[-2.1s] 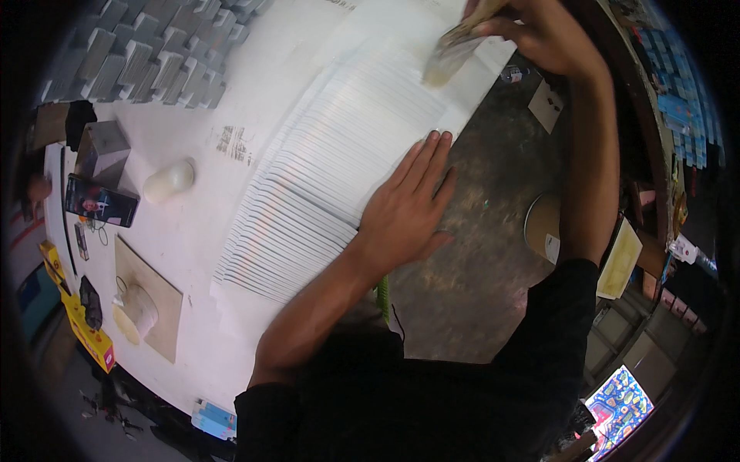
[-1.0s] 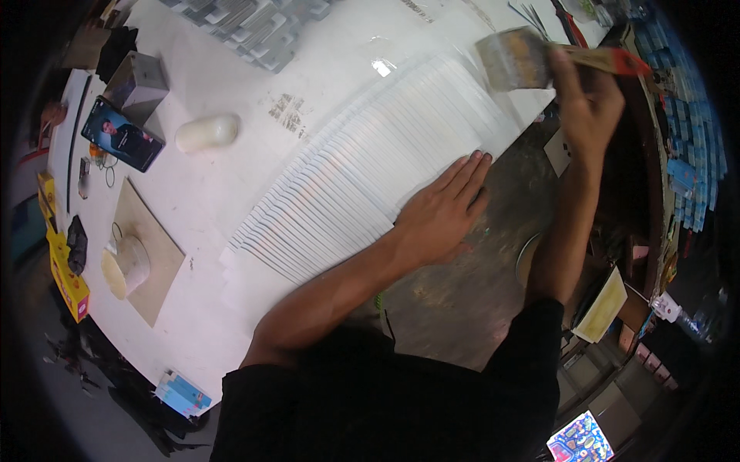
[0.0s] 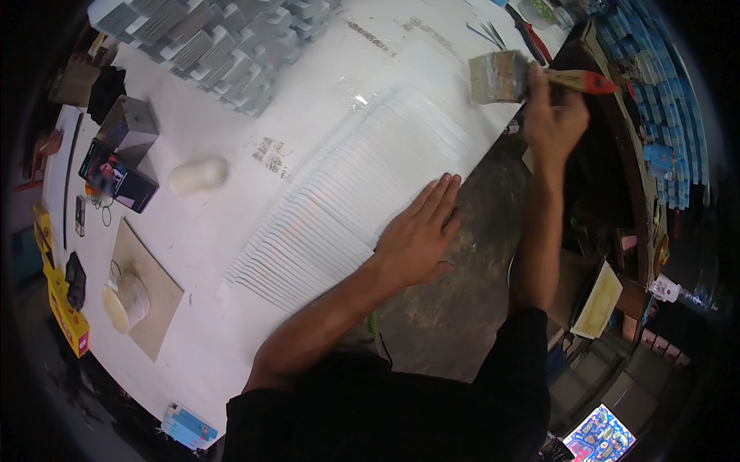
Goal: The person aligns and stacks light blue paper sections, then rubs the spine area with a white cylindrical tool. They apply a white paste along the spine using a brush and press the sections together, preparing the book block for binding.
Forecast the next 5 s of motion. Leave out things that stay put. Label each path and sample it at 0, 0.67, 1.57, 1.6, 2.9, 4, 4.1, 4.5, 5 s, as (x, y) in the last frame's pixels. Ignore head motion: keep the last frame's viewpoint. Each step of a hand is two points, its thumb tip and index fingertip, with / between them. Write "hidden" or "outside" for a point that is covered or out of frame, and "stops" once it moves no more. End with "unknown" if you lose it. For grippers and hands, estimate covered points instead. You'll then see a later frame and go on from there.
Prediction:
wide paintbrush with red-tipped wooden handle: (526, 77) (512, 77) (391, 180) (356, 215) (249, 247) (313, 299) (307, 301) (297, 305) (292, 319)
left hand: (450, 267)/(457, 213) (446, 264)/(453, 211) (465, 251)/(470, 203) (468, 246)/(471, 202) (459, 315)/(468, 288) (312, 341)/(291, 311) stops
right hand: (529, 68)/(528, 74) (507, 76)/(513, 74) (400, 195)/(375, 159) (365, 229)/(329, 195) (230, 284)/(223, 282) (318, 302)/(328, 279) (313, 303)/(318, 282) (306, 305)/(301, 297) (298, 320)/(295, 315)

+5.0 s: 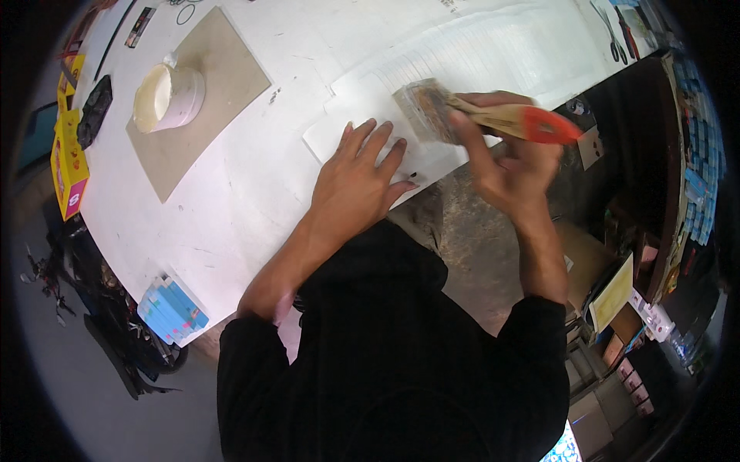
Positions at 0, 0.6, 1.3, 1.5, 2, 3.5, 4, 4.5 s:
wide paintbrush with red-tipped wooden handle: (457, 112) (542, 77) (468, 76) (455, 90) (485, 92) (493, 70) (473, 84) (605, 80)
left hand: (409, 186)/(402, 144) (411, 192)/(405, 142) (413, 202)/(421, 151) (414, 202)/(422, 151) (412, 202)/(420, 150) (415, 204)/(423, 153) stops
right hand: (459, 118)/(471, 102) (544, 84)/(552, 52) (472, 83)/(466, 56) (461, 96)/(457, 72) (473, 103)/(469, 76) (504, 66)/(522, 54) (500, 84)/(513, 72) (619, 91)/(629, 95)

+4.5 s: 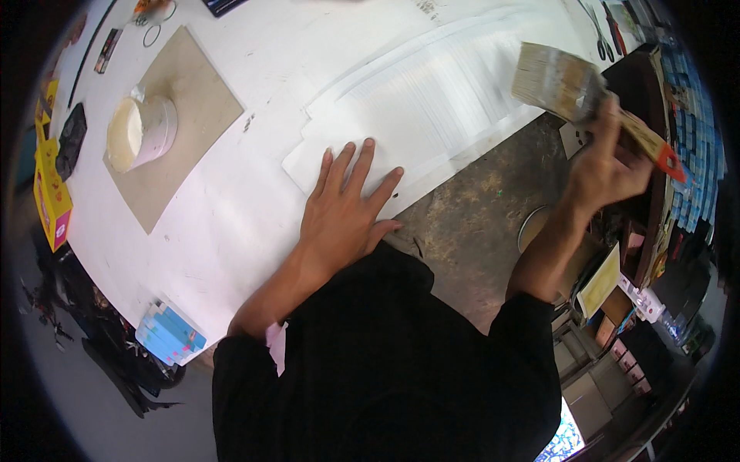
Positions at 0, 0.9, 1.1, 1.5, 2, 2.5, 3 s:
wide paintbrush with red-tipped wooden handle: (595, 102) (622, 166) (620, 170) (617, 185) (128, 130) (127, 125) hidden
left hand: (395, 224)/(401, 173) (386, 222)/(389, 167) (383, 214)/(380, 163) (331, 222)/(315, 188) (253, 252)/(227, 244) (253, 254)/(219, 246) (259, 250)/(223, 241)
right hand: (607, 103)/(617, 106) (630, 173)/(644, 170) (629, 178)/(642, 173) (636, 183)/(652, 173) (146, 74)/(151, 20) (99, 144)/(97, 127) unknown

